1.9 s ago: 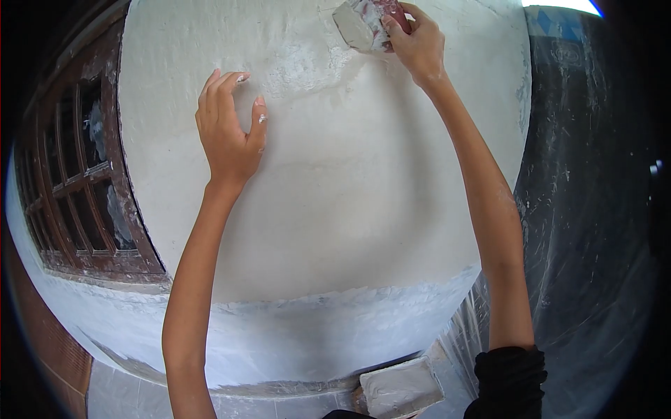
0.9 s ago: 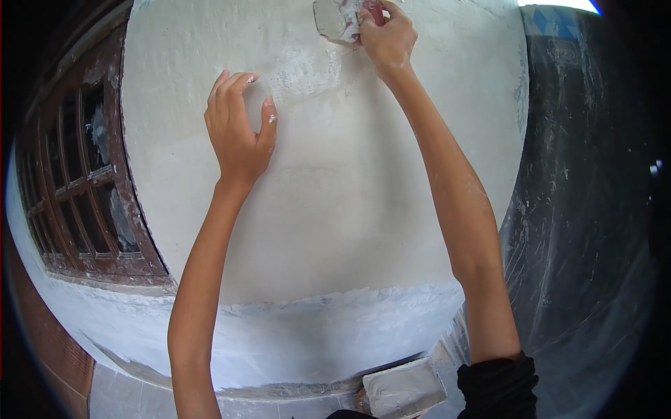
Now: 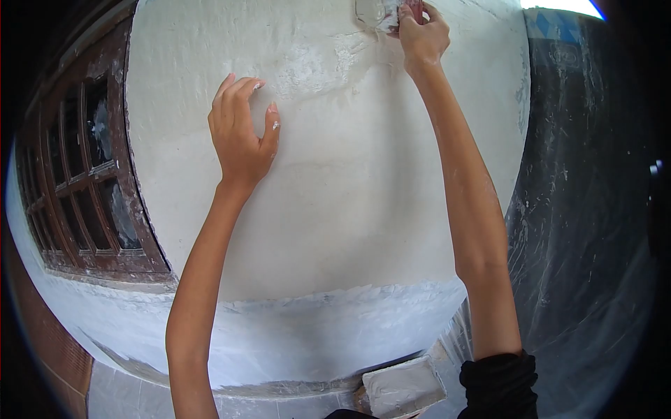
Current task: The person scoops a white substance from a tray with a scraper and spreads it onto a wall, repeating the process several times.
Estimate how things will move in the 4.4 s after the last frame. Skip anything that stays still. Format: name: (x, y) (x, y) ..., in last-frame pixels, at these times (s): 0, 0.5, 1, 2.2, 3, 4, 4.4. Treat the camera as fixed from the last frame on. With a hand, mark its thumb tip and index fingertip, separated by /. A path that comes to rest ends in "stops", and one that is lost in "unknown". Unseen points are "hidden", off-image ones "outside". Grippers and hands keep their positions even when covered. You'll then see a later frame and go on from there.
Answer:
red plastic scraper: (386, 14) (352, 22) (361, 41) (359, 17) (382, 28) (334, 43) (392, 47)
right hand: (398, 8)/(406, 6) (373, 15)/(383, 9) (378, 42)/(390, 32) (381, 16)/(396, 11) (399, 21)/(403, 17) (355, 37)/(365, 29) (400, 52)/(411, 45)

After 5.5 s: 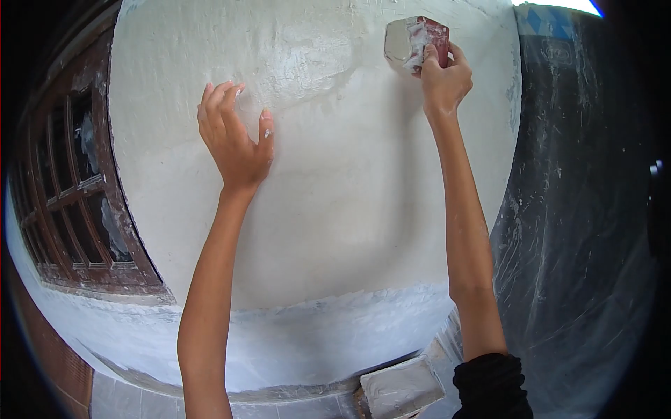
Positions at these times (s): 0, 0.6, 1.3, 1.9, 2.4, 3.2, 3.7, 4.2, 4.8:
red plastic scraper: (416, 44) (379, 17) (326, 28) (400, 56) (390, 59) (357, 42) (343, 21) (311, 43) (310, 51)
left hand: (265, 112)/(239, 83) (266, 113)/(241, 87) (266, 113)/(241, 88) (263, 112)/(235, 86) (264, 114)/(237, 87) (269, 116)/(241, 89) (269, 120)/(245, 93) (251, 139)/(226, 108) (198, 185)/(172, 155)
right hand: (423, 46)/(430, 41) (396, 15)/(403, 11) (352, 22)/(359, 17) (411, 59)/(418, 54) (406, 66)/(414, 64) (373, 47)/(382, 42) (356, 23)/(369, 22) (321, 46)/(336, 41) (322, 57)/(338, 51)

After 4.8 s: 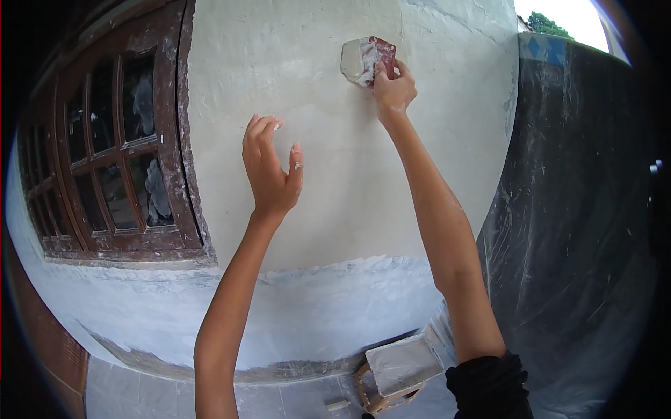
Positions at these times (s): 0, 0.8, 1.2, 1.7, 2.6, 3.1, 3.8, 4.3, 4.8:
red plastic scraper: (368, 61) (528, 191) (530, 254) (484, 325) (432, 359) (428, 364) (427, 371) (426, 373) (435, 361)
left hand: (297, 145)/(278, 119) (471, 270)/(441, 246) (470, 321)/(458, 305) (417, 366)/(402, 356) (410, 385)/(397, 381) stops
right hand: (378, 67)/(388, 64) (539, 199)/(532, 190) (539, 262)/(536, 255) (493, 330)/(491, 325) (436, 358)/(433, 354) (432, 362)/(429, 361) (431, 368)/(427, 367) (430, 369)/(426, 369) (438, 358)/(435, 355)

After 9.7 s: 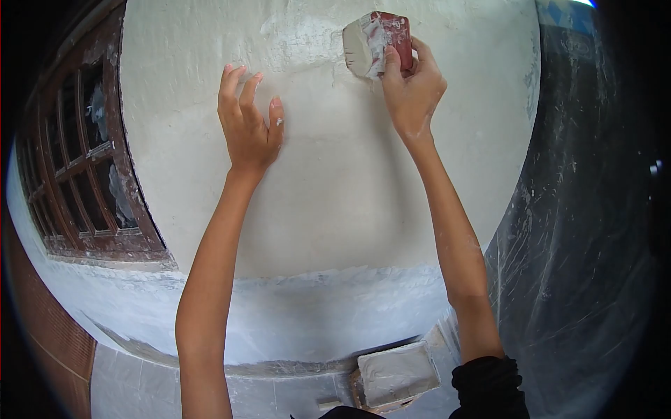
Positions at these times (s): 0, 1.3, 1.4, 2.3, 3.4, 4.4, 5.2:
red plastic scraper: (376, 44) (380, 35) (359, 32) (405, 50) (390, 54) (429, 30) (446, 39)
right hand: (395, 51)/(406, 42) (399, 41)/(410, 33) (377, 37)/(389, 27) (418, 59)/(428, 54) (409, 59)/(417, 50) (443, 34)/(451, 31) (459, 48)/(464, 45)

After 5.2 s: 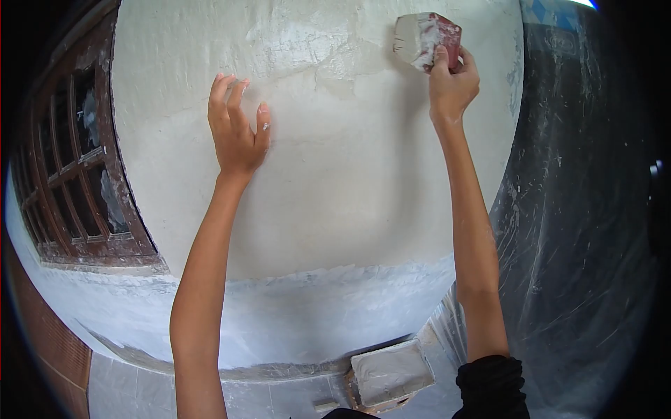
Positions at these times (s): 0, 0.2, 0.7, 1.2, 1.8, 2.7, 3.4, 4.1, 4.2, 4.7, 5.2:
red plastic scraper: (427, 41) (344, 37) (340, 34) (377, 44) (401, 49) (398, 48) (409, 54) (409, 62) (422, 63) (389, 61) (397, 62)
right hand: (439, 49)/(445, 46) (359, 42)/(370, 33) (356, 41)/(368, 30) (392, 51)/(401, 45) (419, 55)/(424, 52) (415, 55)/(421, 52) (423, 61)/(428, 57) (419, 69)/(426, 67) (434, 67)/(439, 66) (402, 65)/(406, 62) (411, 69)/(418, 66)

